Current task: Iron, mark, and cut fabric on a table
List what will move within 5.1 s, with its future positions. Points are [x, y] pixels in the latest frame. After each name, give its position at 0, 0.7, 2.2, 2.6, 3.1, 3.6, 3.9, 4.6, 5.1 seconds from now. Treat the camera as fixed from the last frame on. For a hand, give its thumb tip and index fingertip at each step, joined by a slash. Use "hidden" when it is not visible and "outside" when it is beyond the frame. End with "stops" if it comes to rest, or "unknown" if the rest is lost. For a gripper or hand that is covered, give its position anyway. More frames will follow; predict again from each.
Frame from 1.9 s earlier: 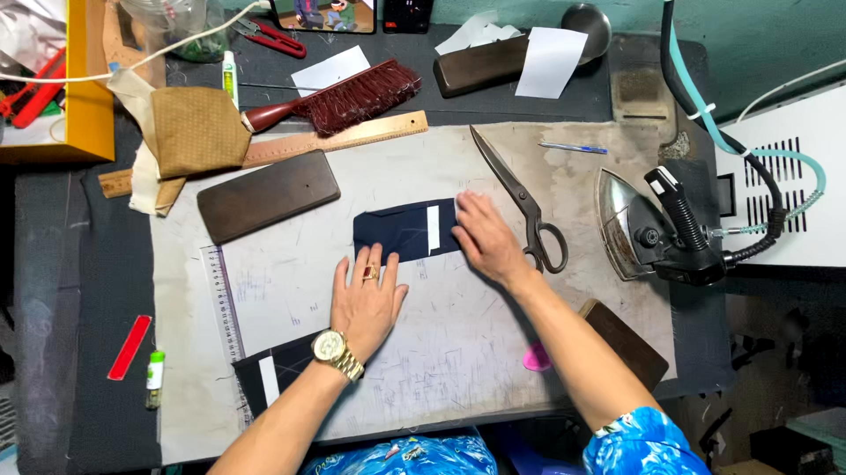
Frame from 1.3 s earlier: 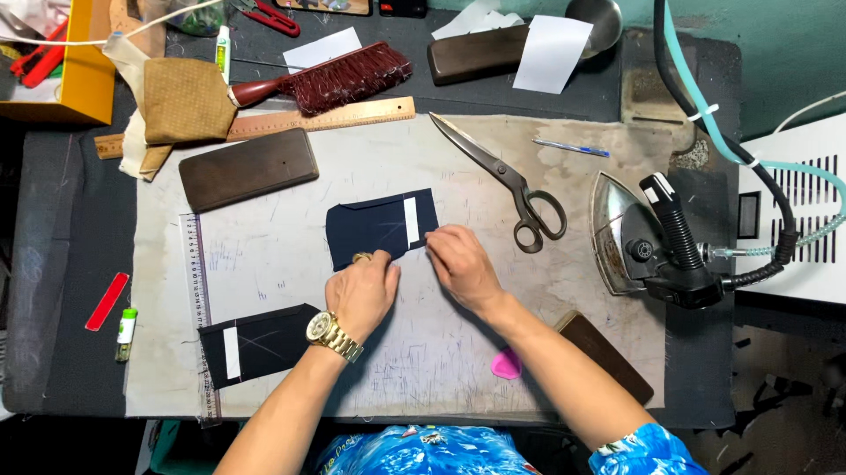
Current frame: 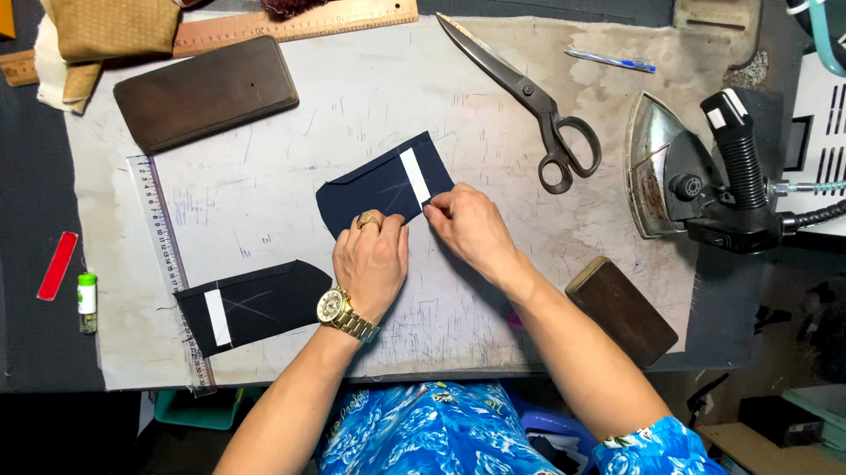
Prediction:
left hand: [403, 226]/[399, 226] [402, 224]/[400, 222] [403, 225]/[402, 224] [404, 226]/[402, 229] [403, 226]/[402, 227] [401, 224]/[402, 224] [393, 216]/[408, 221] [396, 215]/[416, 211] [395, 223]/[415, 212]

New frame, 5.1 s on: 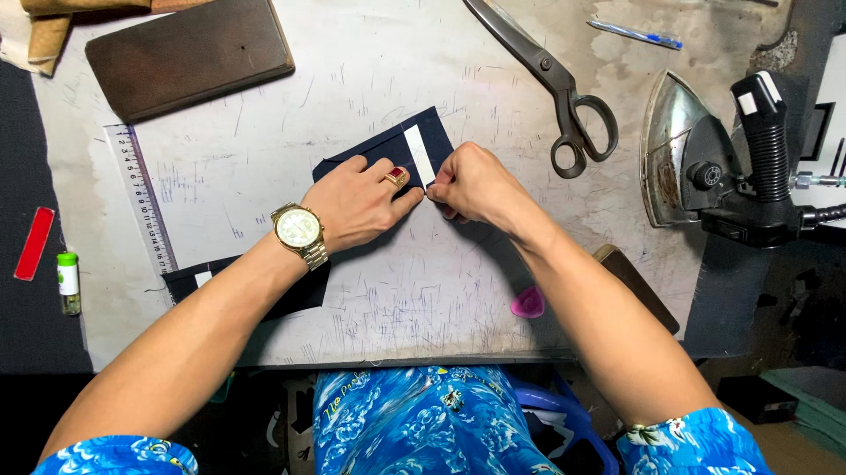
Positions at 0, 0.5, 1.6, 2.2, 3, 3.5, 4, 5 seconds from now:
steam iron: [718, 165] [718, 165] [718, 165] [718, 165] [523, 227] [487, 222] [462, 213] [387, 199]
left hand: [394, 203]/[416, 192] [388, 190]/[412, 186] [394, 192]/[403, 187] [380, 184]/[406, 185] [393, 193]/[405, 185] [395, 190]/[407, 185] [371, 180]/[377, 169] [289, 136]/[285, 108]
right hand: [434, 194]/[435, 203] [429, 196]/[436, 205] [428, 194]/[436, 203] [719, 215]/[740, 197] [537, 236]/[556, 212] [486, 245]/[512, 223] [453, 238]/[493, 225] [369, 230]/[414, 213]

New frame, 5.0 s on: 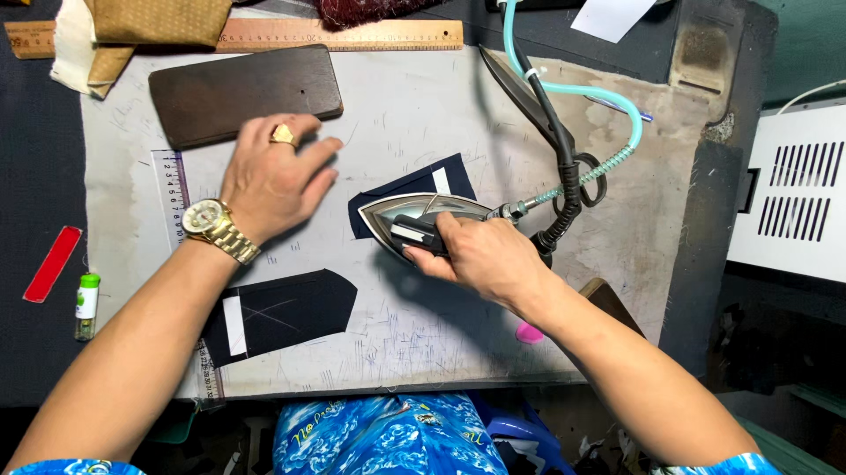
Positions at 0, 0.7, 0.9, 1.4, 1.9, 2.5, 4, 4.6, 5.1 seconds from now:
dark fabric piece with white strip: [279, 314] [279, 314] [279, 314] [279, 314] [279, 314] [279, 314] [279, 314] [329, 301] [311, 333]
steam iron: [423, 231] [398, 232] [398, 233] [396, 232] [408, 228] [488, 236] [676, 243] stops
wide dark wooden block: [245, 95] [248, 92] [249, 94] [258, 130] [267, 231] [350, 241] [413, 244] stops
left hand: [332, 169]/[335, 144] [274, 125]/[279, 92] [275, 123]/[280, 92] [282, 164]/[270, 121] [280, 265]/[277, 228] [359, 267]/[365, 235] [182, 337]/[181, 328] [292, 294]/[288, 258] [293, 342]/[295, 328]
right hand: [413, 258]/[451, 244] [393, 272]/[435, 243] [395, 271]/[436, 242] [390, 263]/[421, 241] [394, 270]/[432, 246] [485, 249]/[513, 243] [318, 355]/[321, 333] [519, 219]/[523, 213] [494, 88]/[525, 74]

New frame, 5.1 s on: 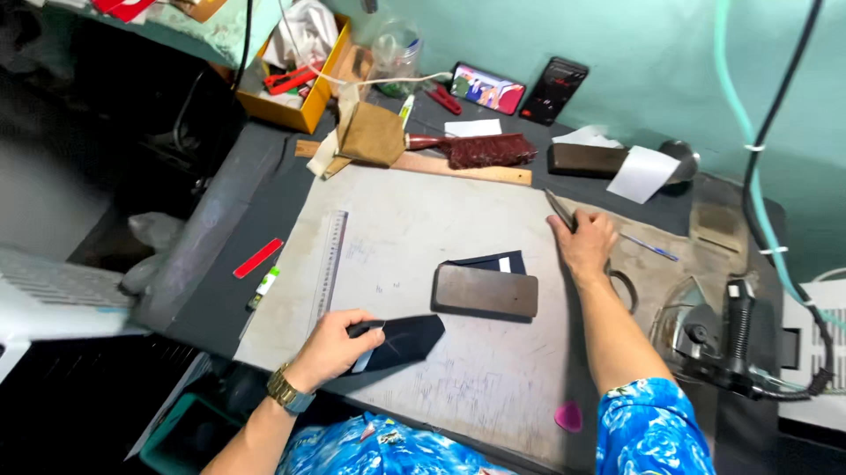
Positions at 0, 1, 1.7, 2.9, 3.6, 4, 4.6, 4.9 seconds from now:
dark fabric piece with white strip: [394, 342] [355, 321] [348, 349] [367, 349] [366, 350] [364, 355] [355, 366] [360, 373]
large tailor's scissors: [582, 240] [430, 346] [433, 365] [440, 363] [441, 362] [442, 366] [483, 404] [474, 412]
left hand: [385, 336]/[387, 331] [370, 312]/[388, 299] [379, 345]/[393, 333] [398, 343]/[409, 333] [394, 342]/[412, 333] [395, 349]/[413, 340] [378, 372]/[387, 396] [375, 390]/[386, 412]
right hand: [552, 217]/[576, 212] [423, 361]/[427, 364] [431, 381]/[428, 381] [435, 377]/[437, 377] [433, 380]/[441, 384] [434, 383]/[440, 387] [449, 421]/[491, 417] [447, 431]/[488, 422]

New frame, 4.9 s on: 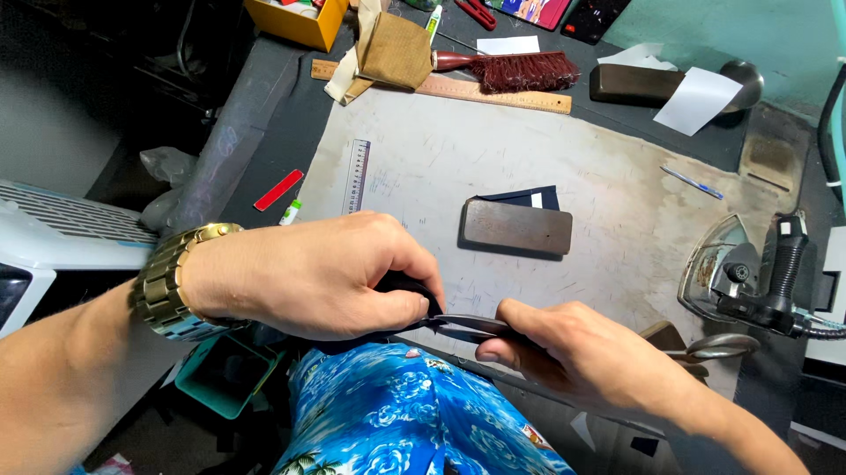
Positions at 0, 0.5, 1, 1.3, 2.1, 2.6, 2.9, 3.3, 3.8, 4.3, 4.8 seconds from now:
dark fabric piece with white strip: [403, 290] [405, 304] [400, 309] [400, 310] [370, 277] [392, 277] [395, 265] [392, 263] [394, 260] stops
large tailor's scissors: [518, 335] [515, 338] [505, 343] [504, 346] [597, 213] [611, 187] [618, 192] stops
green and white lighter: [290, 212] [290, 212] [290, 212] [290, 212] [290, 212] [290, 212] [290, 212] [290, 212] [290, 212] [271, 216] [343, 226]
clear plastic ruler: [356, 185] [356, 185] [356, 185] [356, 185] [356, 185] [356, 185] [356, 185] [353, 228] [341, 206] [354, 202] [354, 202]
left hand: [423, 304]/[432, 329] [420, 312]/[427, 338] [409, 321]/[414, 347] [410, 322]/[418, 349] [398, 251]/[416, 262] [405, 231]/[417, 216] [377, 309]/[380, 290] [337, 285]/[335, 268] [348, 262]/[353, 251] [346, 225]/[344, 226] [341, 233]/[354, 218]
right hand: [487, 354]/[530, 347] [484, 355]/[524, 353] [475, 361]/[515, 358] [475, 362]/[515, 359] [555, 200]/[568, 194] [561, 174]/[572, 160] [466, 247]/[464, 238] [381, 299]/[379, 282] [379, 316]/[381, 301] [382, 324]/[389, 313] [386, 319]/[389, 308]

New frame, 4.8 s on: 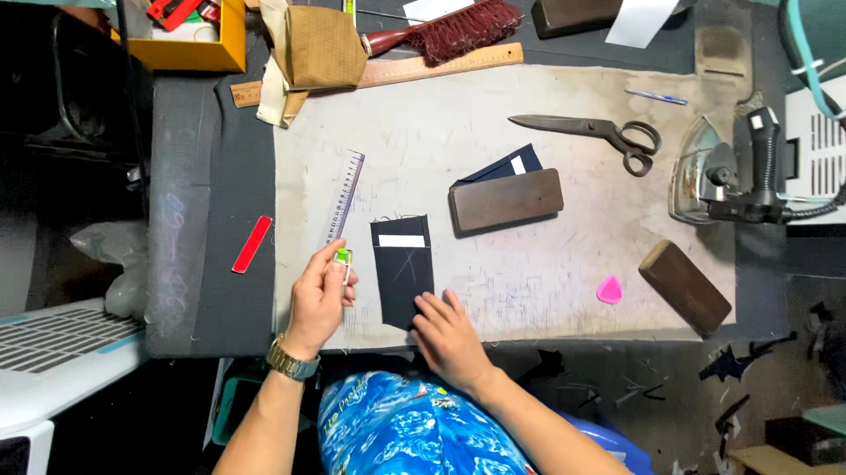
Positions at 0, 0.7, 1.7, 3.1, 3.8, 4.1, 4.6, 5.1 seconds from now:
dark fabric piece with white strip: [403, 269] [408, 277] [399, 269] [406, 293] stops
green and white lighter: [342, 268] [411, 268] [412, 277] [414, 276] [412, 281] [413, 270] [406, 264] [411, 272]
left hand: [336, 267]/[342, 245] [406, 272]/[409, 266] [416, 275]/[417, 274] [412, 278]/[414, 272] [412, 280]/[415, 276] [407, 275]/[412, 268] [401, 266]/[405, 256] [416, 271]/[415, 269]
right hand: [411, 332]/[410, 321] [438, 253]/[426, 248] [441, 255]/[426, 243] [423, 248]/[439, 246] [425, 250]/[433, 243] [432, 254]/[440, 248] [411, 302]/[419, 293] [415, 325]/[415, 328]

